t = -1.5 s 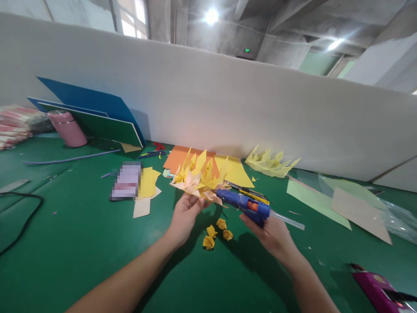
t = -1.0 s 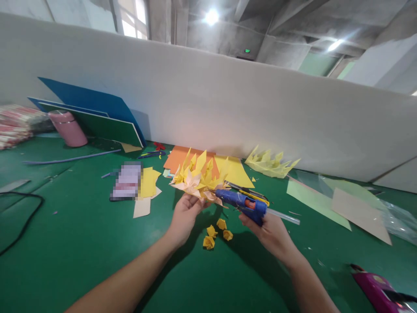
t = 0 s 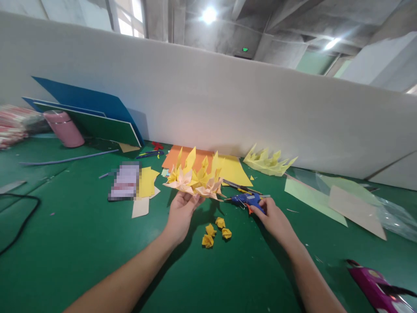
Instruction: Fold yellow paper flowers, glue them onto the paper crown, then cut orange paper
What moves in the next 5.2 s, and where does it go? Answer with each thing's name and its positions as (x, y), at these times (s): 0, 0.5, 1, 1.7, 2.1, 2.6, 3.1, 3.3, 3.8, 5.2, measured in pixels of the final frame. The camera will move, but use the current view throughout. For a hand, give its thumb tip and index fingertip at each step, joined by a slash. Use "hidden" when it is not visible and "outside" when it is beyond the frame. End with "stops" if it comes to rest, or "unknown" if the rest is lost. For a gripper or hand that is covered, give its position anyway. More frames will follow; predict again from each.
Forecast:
small yellow paper flower: (207, 241) (207, 241) (206, 219) (205, 188) stops
left hand: (201, 192)/(195, 186) (202, 194)/(196, 189) (203, 194)/(196, 191) (207, 198)/(201, 189) (207, 198)/(201, 189) (207, 198)/(201, 190) (206, 201)/(201, 190) (205, 199)/(202, 190) (205, 195)/(204, 188) (208, 196)/(207, 194)
right hand: (251, 205)/(260, 208) (217, 238)/(210, 240) (208, 244)/(207, 247) (209, 191)/(206, 189) (208, 196)/(205, 193) (207, 194)/(203, 195) stops

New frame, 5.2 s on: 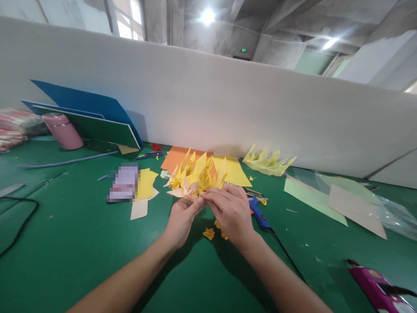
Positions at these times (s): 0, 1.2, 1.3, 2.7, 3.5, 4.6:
yellow paper crown with pink flowers: (195, 180) (194, 183) (194, 183) (194, 183) (191, 182) (185, 176)
small yellow paper flower: (200, 189) (193, 191) (193, 190) (194, 191) (190, 189) hidden
left hand: (206, 197)/(206, 195) (204, 201)/(192, 177) (202, 204)/(191, 177) (202, 203)/(194, 179) (199, 203)/(192, 178) (194, 189)/(185, 184)
right hand: (205, 196)/(200, 195) (205, 209)/(203, 204) (208, 206)/(203, 202) (204, 203)/(197, 201) (204, 203)/(196, 201) (247, 213)/(252, 213)

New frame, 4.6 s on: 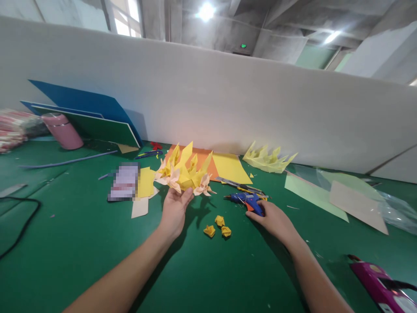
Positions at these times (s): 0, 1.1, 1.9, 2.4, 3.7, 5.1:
blue hot glue gun: (250, 202) (238, 192) (237, 198) (241, 195) (236, 197) (228, 197)
small yellow paper flower: (220, 221) (220, 221) (220, 221) (220, 221) (220, 221) (210, 188)
left hand: (193, 187)/(184, 182) (199, 190)/(200, 188) (199, 191)/(200, 188) (199, 190)/(199, 187) (196, 190)/(196, 187) (200, 193)/(201, 189)
right hand: (247, 211)/(252, 211) (234, 204)/(234, 212) (232, 208)/(235, 214) (236, 205)/(238, 209) (238, 208)/(234, 206) (210, 192)/(210, 190)

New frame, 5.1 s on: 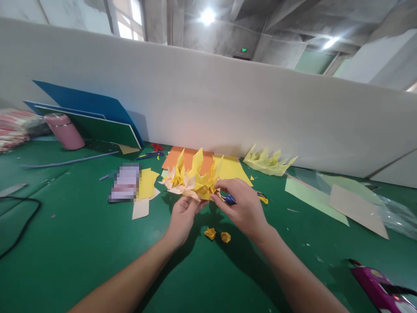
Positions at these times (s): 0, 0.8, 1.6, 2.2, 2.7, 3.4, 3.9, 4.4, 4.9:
small yellow paper flower: (212, 190) (203, 190) (199, 190) (197, 189) (197, 189) (197, 189) (197, 190) (194, 189) (175, 188)
left hand: (203, 194)/(203, 190) (206, 198)/(202, 199) (208, 198)/(203, 198) (207, 198)/(203, 194) (207, 198)/(205, 196) (207, 198)/(204, 197) (204, 196)/(200, 191) (206, 199)/(193, 179) (205, 199)/(195, 188)
right hand: (213, 194)/(213, 191) (207, 193)/(204, 196) (205, 193)/(201, 197) (204, 191)/(199, 196) (204, 192)/(200, 197) (203, 191)/(200, 195) (204, 192)/(198, 193) (225, 202)/(221, 190) (220, 206)/(213, 191)

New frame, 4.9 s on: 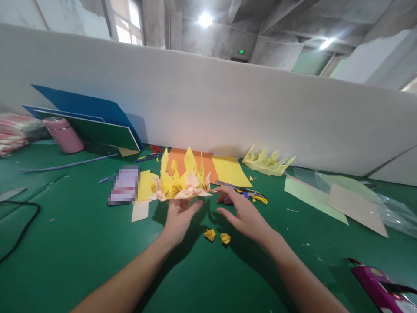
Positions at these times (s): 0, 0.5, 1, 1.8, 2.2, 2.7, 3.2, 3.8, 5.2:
yellow paper crown with pink flowers: (182, 180) (175, 178) (192, 180) stops
blue hot glue gun: (242, 198) (243, 203) (267, 187) (240, 192) (242, 193) (239, 204) (252, 190) (242, 202) (228, 205)
small yellow paper flower: (174, 190) (157, 183) hidden hidden hidden hidden hidden hidden hidden
small yellow paper flower: (210, 235) (210, 235) (210, 235) (210, 235) (210, 235) (210, 235) (210, 235) (210, 235) (213, 188)
left hand: (204, 201)/(194, 189) (195, 192)/(186, 183) (198, 193)/(194, 185) (203, 196)/(198, 191) (204, 198)/(198, 191) (200, 196)/(196, 188) (199, 195)/(194, 188) (196, 193)/(189, 187) (199, 195)/(191, 186)
right hand: (219, 208)/(212, 192) (245, 214)/(248, 211) (258, 204)/(256, 205) (235, 204)/(241, 212) (237, 203)/(241, 210) (237, 210)/(236, 212) (248, 201)/(251, 196) (243, 205)/(245, 209) (221, 189)/(216, 192)

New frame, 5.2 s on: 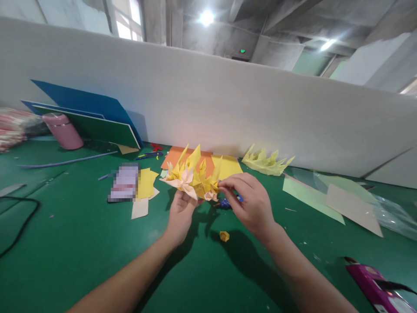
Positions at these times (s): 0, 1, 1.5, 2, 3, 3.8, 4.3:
small yellow paper flower: (214, 185) (202, 189) (199, 189) (198, 188) stops
left hand: (200, 193)/(192, 183) (204, 196)/(199, 188) (204, 196)/(197, 188) stops
right hand: (223, 187)/(218, 190) (206, 192)/(204, 193) (202, 194)/(203, 197) (200, 192)/(202, 196) (200, 191)/(200, 196) stops

